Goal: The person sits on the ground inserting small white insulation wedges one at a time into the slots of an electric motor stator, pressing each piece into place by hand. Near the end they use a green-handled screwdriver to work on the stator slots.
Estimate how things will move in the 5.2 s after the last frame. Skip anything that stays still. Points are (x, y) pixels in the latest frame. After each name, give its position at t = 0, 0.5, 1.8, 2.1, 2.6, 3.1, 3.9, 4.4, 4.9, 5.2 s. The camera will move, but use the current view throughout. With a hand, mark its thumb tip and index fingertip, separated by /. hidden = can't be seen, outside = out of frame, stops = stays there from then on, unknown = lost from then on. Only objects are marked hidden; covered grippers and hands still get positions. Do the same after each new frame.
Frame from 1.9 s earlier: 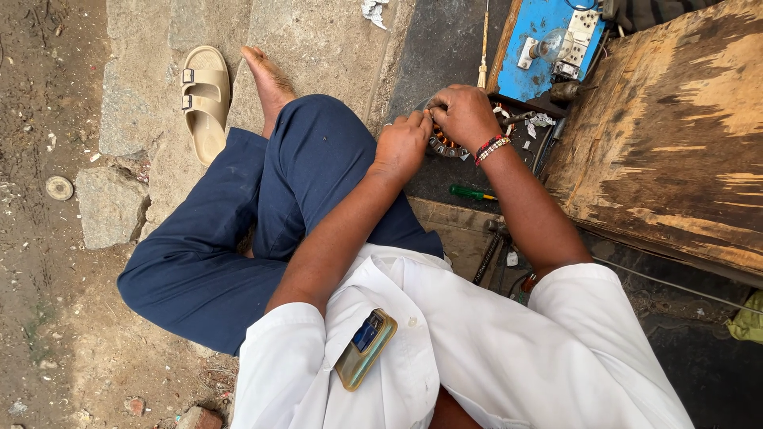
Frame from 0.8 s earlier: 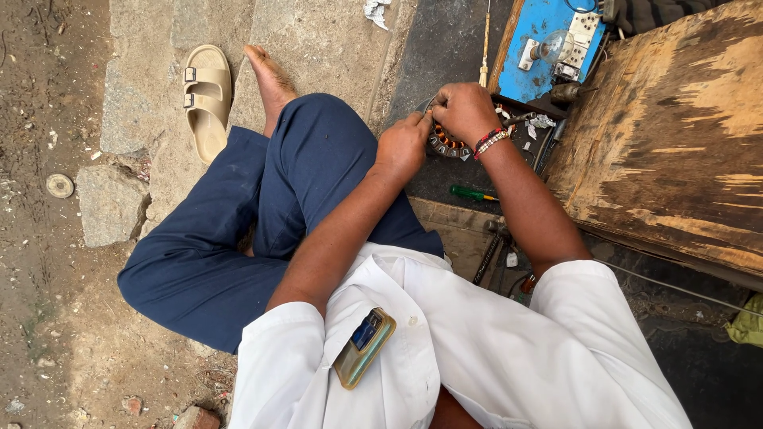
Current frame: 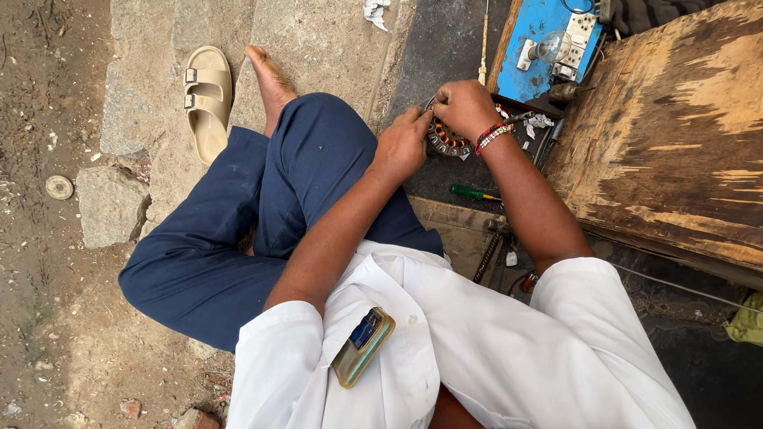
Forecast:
left hand: (420, 133)/(430, 109) (425, 114)/(425, 108) (428, 116)/(423, 104) (432, 123)/(423, 105) (430, 133)/(428, 118) (428, 132)/(433, 123) (430, 132)/(430, 123) (432, 130)/(433, 120) (422, 128)/(424, 117) (420, 130)/(426, 120)
right hand: (435, 106)/(438, 103) (434, 108)/(438, 103) (431, 106)/(436, 104) (436, 107)/(438, 102) (434, 121)/(433, 122) (434, 130)/(433, 126) (437, 130)/(434, 117) (438, 125)/(436, 121) (437, 107)/(439, 104) (436, 110)/(438, 106)

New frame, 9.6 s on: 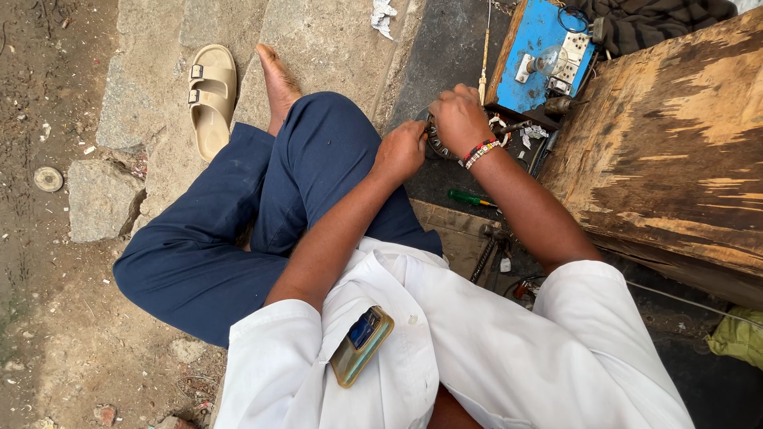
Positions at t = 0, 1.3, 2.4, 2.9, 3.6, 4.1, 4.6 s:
right hand: (439, 116)/(435, 116) (444, 127)/(433, 111) (434, 121)/(433, 109) (432, 119)/(435, 111) (430, 119)/(434, 114) (433, 124)/(432, 109) (427, 134)/(430, 111)

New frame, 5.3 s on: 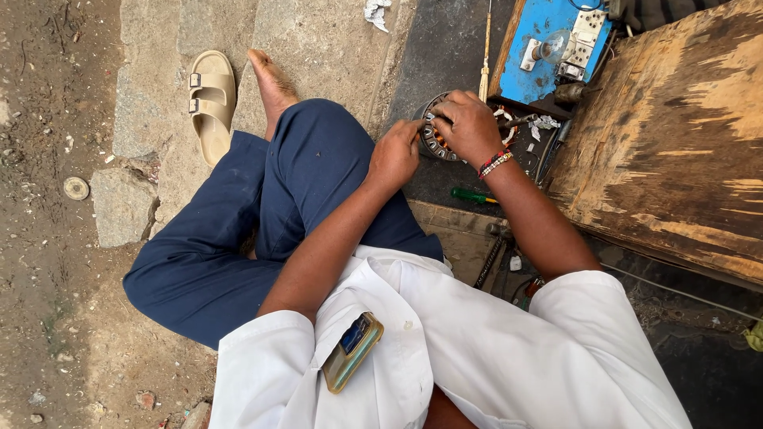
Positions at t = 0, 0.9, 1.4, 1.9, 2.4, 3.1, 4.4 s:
left hand: (416, 138)/(425, 123) (414, 142)/(425, 120) (415, 139)/(424, 119) (416, 138)/(425, 119) (419, 137)/(424, 119) (416, 127)/(420, 113) (408, 157)/(416, 129)
right hand: (434, 123)/(436, 113) (431, 119)/(438, 115) (431, 116)/(439, 112) (434, 118)/(436, 116) (429, 140)/(434, 111) (433, 144)/(439, 115) (492, 158)/(488, 152)

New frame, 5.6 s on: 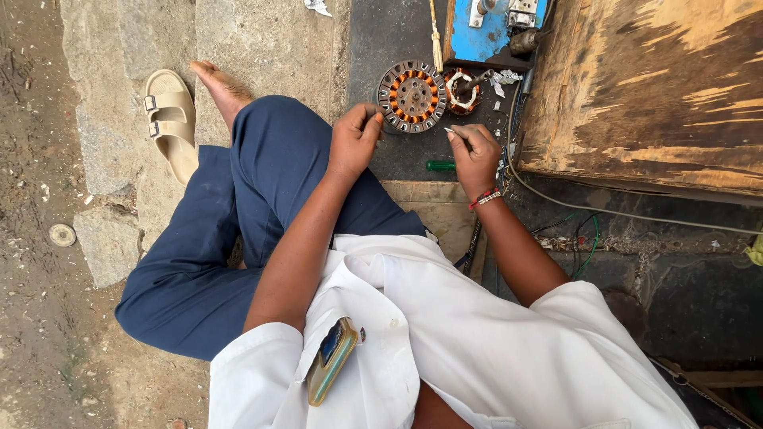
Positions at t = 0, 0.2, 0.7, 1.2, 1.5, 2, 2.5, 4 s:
small white insulation wedge: (448, 131) (414, 131) (394, 129) (399, 135) (398, 136) stops
left hand: (380, 115)/(382, 114) (396, 131)/(399, 136) (390, 123)/(395, 128) (395, 129)/(395, 133) stops
right hand: (450, 133)/(452, 128) (418, 136)/(423, 133) (398, 143)/(397, 133) (407, 133)/(402, 131) (404, 132)/(401, 129) (405, 132)/(402, 129) (403, 133)/(402, 129) (397, 131)/(395, 128)

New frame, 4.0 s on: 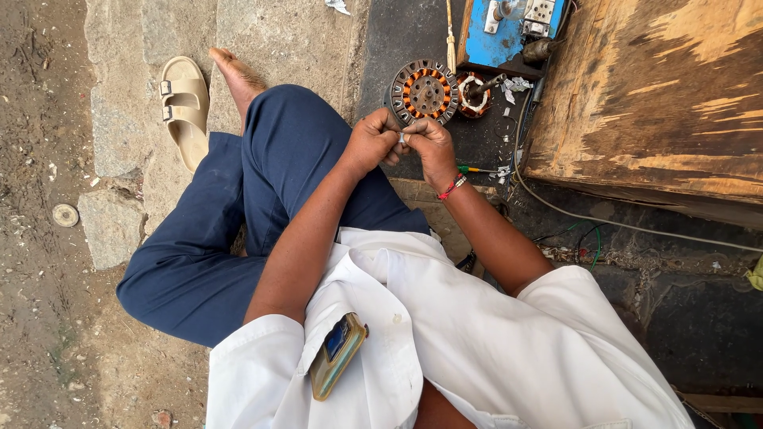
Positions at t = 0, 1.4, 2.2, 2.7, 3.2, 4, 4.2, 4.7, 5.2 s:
small white insulation wedge: (402, 139) (406, 139) (403, 139) (402, 144) (405, 140) (408, 133) (410, 129) (425, 108) (417, 73)
left hand: (400, 131)/(399, 133) (404, 137)/(399, 138) (400, 138)/(402, 135) (402, 135)/(397, 135) (402, 143)/(405, 138) (405, 138)/(404, 136) (407, 134)/(405, 128) (408, 126)/(407, 112) (406, 113)/(407, 94)
right hand: (405, 131)/(404, 128) (407, 142)/(406, 128) (407, 144)/(404, 132) (403, 151)/(401, 136) (407, 140)/(405, 135) (411, 134)/(408, 128) (412, 131)/(410, 124) (427, 112)/(426, 105) (414, 71)/(417, 66)

